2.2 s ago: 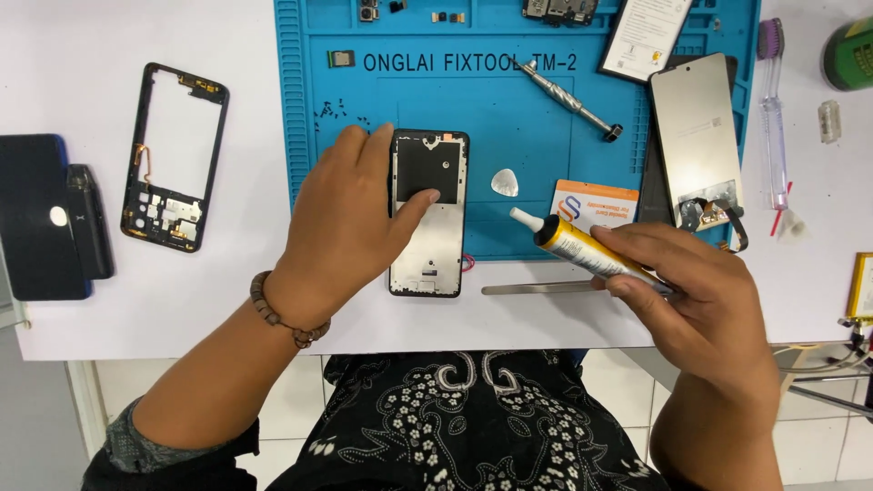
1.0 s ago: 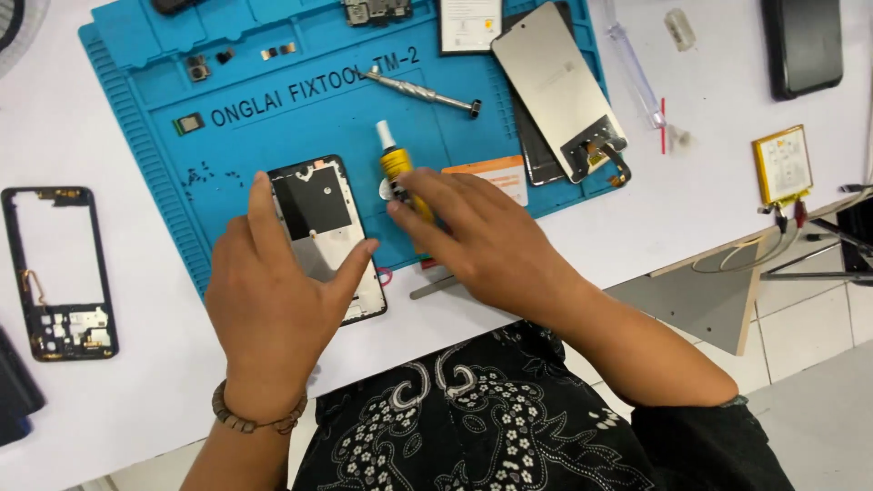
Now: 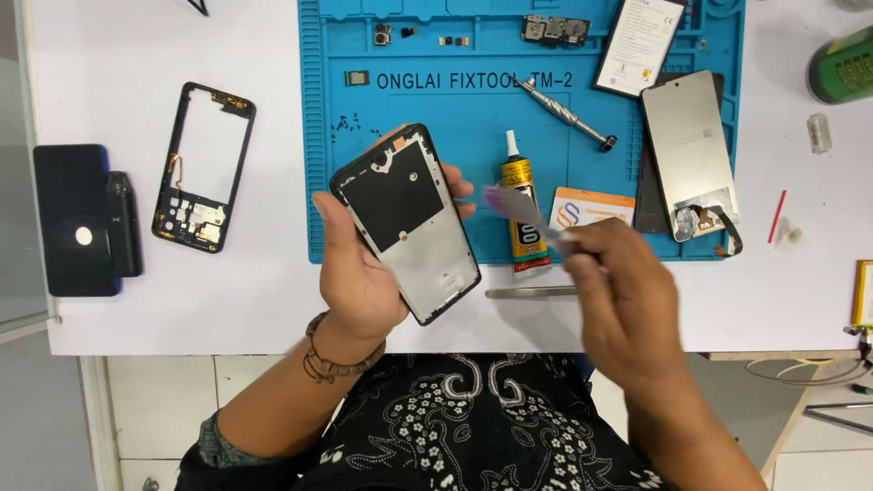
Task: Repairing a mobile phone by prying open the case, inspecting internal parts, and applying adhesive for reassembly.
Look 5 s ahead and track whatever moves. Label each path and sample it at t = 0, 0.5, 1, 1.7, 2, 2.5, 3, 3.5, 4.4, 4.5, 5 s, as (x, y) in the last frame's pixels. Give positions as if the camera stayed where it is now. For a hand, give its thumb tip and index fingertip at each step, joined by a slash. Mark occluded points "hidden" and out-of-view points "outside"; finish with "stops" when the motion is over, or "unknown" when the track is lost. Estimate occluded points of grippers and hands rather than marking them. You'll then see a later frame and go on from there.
phone chassis with silver and black plate: (406, 225) (378, 233) (398, 228) (284, 189) (277, 190) (337, 247) (352, 233) (400, 183) (378, 188) (364, 188) (305, 200)
clear toothbrush with purple head: (548, 232) (479, 234) (487, 226) (469, 301) (473, 300) (442, 298) (462, 302) (782, 204) (719, 210) stops
curved metal tweezers: (546, 292) (546, 292) (546, 292) (546, 292) (546, 292) (546, 292) (546, 292) (546, 292) (639, 314) (662, 318) (481, 296)
left hand: (321, 199)/(421, 143) (278, 238)/(381, 157) (293, 265)/(338, 190) (124, 232)/(222, 71) (118, 234)/(210, 79) (237, 322)/(298, 159) (215, 309)/(295, 131) (311, 157)/(363, 74) (306, 152)/(372, 101) (291, 147)/(362, 99) (226, 155)/(308, 110)
right hand: (577, 256)/(566, 250) (510, 257)/(506, 263) (519, 247)/(517, 254) (498, 318)/(495, 312) (496, 311)/(494, 313) (474, 302)/(476, 309) (491, 310)/(500, 310) (786, 227)/(796, 230) (612, 307)/(631, 296) (618, 293)/(645, 285) (517, 287)/(527, 283)

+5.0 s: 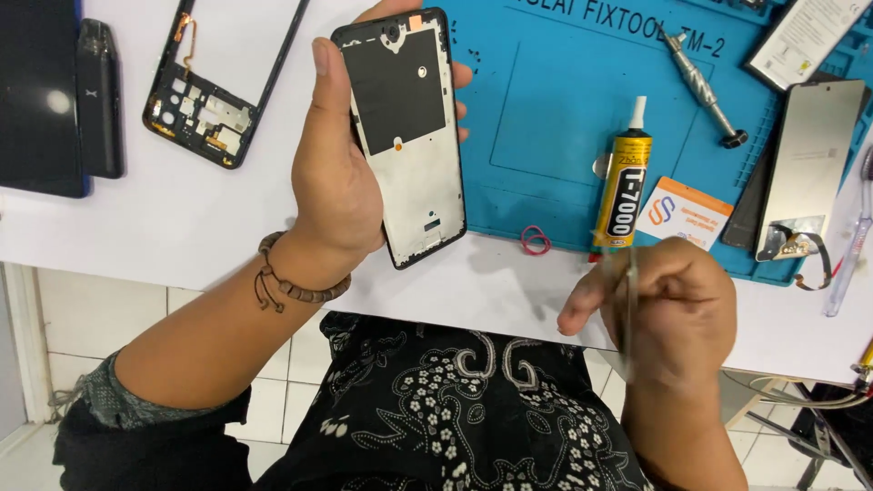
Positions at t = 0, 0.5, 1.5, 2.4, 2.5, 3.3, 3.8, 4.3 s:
phone chassis with silver and black plate: (405, 139) (394, 134) (399, 134) (398, 130) (398, 131) (389, 133) (396, 146) (398, 150)
curved metal tweezers: (629, 314) (492, 244) (480, 233) (476, 221) (472, 203) (462, 172) (462, 154) (456, 129)
left hand: (319, 50)/(418, 7) (315, 61)/(405, 33) (327, 55)/(403, 29) (331, 61)/(395, 22) (331, 59)/(398, 23) (325, 86)/(380, 21) (345, 116)/(392, 41) (344, 125)/(389, 45)
right hand: (649, 302)/(639, 292) (506, 259)/(504, 239) (497, 252)/(492, 231) (498, 241)/(490, 219) (503, 225)/(485, 202) (484, 199)/(476, 174) (485, 179)/(475, 162) (477, 156)/(470, 136)

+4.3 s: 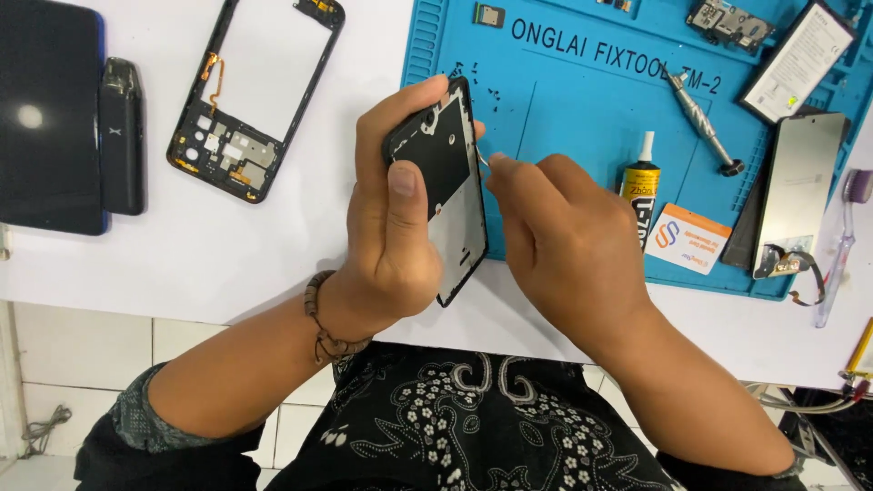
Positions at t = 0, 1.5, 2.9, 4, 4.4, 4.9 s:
phone chassis with silver and black plate: (447, 188) (502, 268) (398, 303) (409, 172) stops
curved metal tweezers: (486, 162) (569, 150) (623, 309) (519, 253) (492, 239) (479, 237)
left hand: (402, 168)/(435, 89) (468, 209)/(529, 145) (232, 441)/(155, 183) (392, 157)/(324, 47) (394, 154)/(326, 57) (395, 157)/(329, 69)
right hand: (503, 186)/(498, 168) (581, 155)/(587, 151) (553, 305)/(546, 295) (512, 279)/(517, 222) (529, 228)/(508, 233) (519, 234)/(492, 237)

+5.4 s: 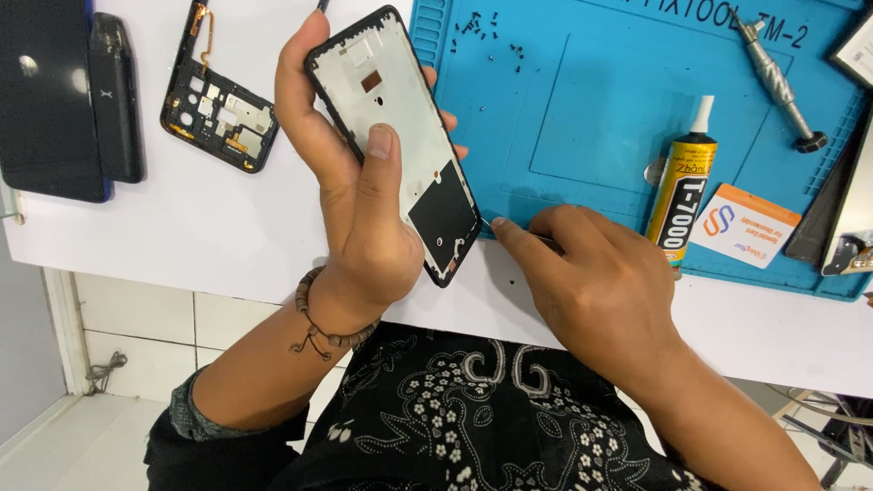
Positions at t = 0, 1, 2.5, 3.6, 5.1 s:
phone chassis with silver and black plate: (404, 147) (400, 152) (385, 156) (384, 168) (385, 181)
left hand: (385, 137)/(317, 31) (374, 128)/(307, 37) (375, 127)/(315, 44) (367, 136)/(317, 56) (350, 152)/(313, 66)
right hand: (529, 223)/(503, 224) (521, 217)/(499, 228) (515, 227)/(510, 230) (521, 209)/(489, 210) (460, 110)/(466, 137)

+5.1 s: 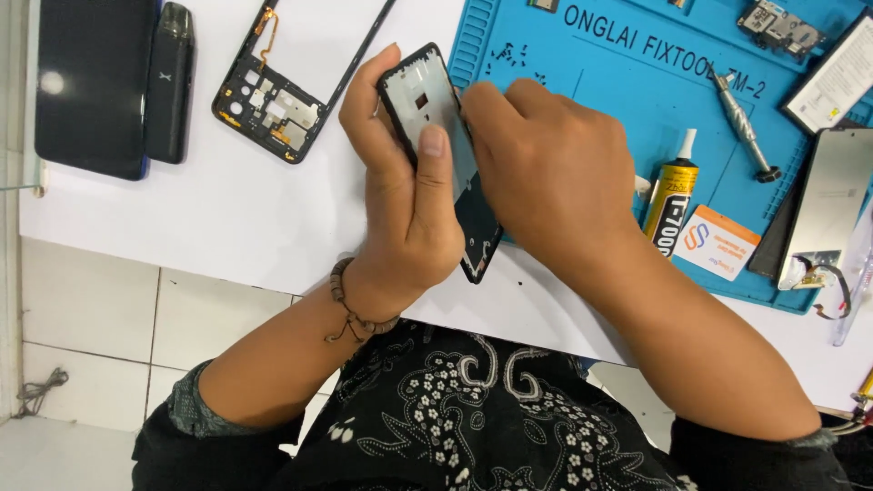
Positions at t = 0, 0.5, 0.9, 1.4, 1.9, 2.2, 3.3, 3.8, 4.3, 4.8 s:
phone chassis with silver and black plate: (447, 161) (477, 181) (544, 227) (581, 275) (577, 280) (592, 283) (598, 305) (497, 226) (178, 199) (329, 145)
curved metal tweezers: hidden hidden hidden hidden (715, 217) (726, 225) (742, 238) (587, 273) (478, 297) (616, 287)
left hand: (424, 131)/(397, 57) (464, 171)/(435, 82) (529, 224)/(511, 120) (570, 233)/(580, 124) (609, 205)/(609, 123) (631, 208)/(627, 127) (638, 230)/(648, 169) (464, 156)/(491, 43) unknown
right hand: (494, 116)/(502, 138) (524, 103)/(522, 135) (601, 149)/(575, 150) (696, 177)/(633, 169) (708, 184)/(647, 186) (735, 211)/(659, 202) (724, 199)/(656, 196) (639, 239)/(623, 242) (394, 356)/(373, 369) (586, 317)/(593, 274)

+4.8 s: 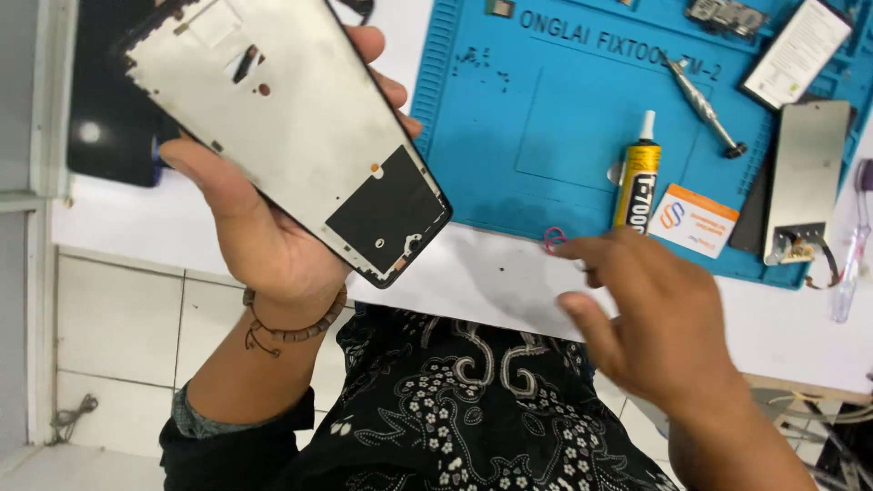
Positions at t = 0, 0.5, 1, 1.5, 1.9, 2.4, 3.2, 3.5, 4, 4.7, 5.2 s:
phone chassis with silver and black plate: (289, 130) (436, 179) (397, 304) (464, 348) (530, 354) (427, 322) (447, 125) (520, 194) (577, 200) (613, 189) (613, 189)
yellow T-7000 glue tube: (637, 191) (637, 191) (637, 191) (637, 191) (637, 191) (637, 191) (637, 191) (637, 191) (637, 191) (711, 221) (748, 322)
curved metal tweezers: (582, 265) (661, 273) (646, 292) (644, 289) (649, 282) (640, 272) (730, 297) (745, 301) (808, 326) outside hidden
left hand: (177, 161)/(322, 29) (342, 283)/(452, 89) (344, 455)/(426, 201) (515, 445)/(462, 266) (544, 410)/(511, 339) (378, 483)/(290, 329) (399, 120)/(407, 9) (532, 178)/(543, 136) (562, 205)/(602, 169) (597, 208)/(640, 150) (624, 280)/(635, 263)
right hand: (556, 295)/(562, 255) (601, 285)/(568, 242) (558, 295)/(548, 268) (556, 288)/(544, 254) (550, 261)/(535, 240) (544, 241)/(530, 203) (726, 231)/(711, 211) (745, 303)/(733, 289) (754, 329)/(730, 302) (721, 257)/(729, 211) outside/(755, 302)

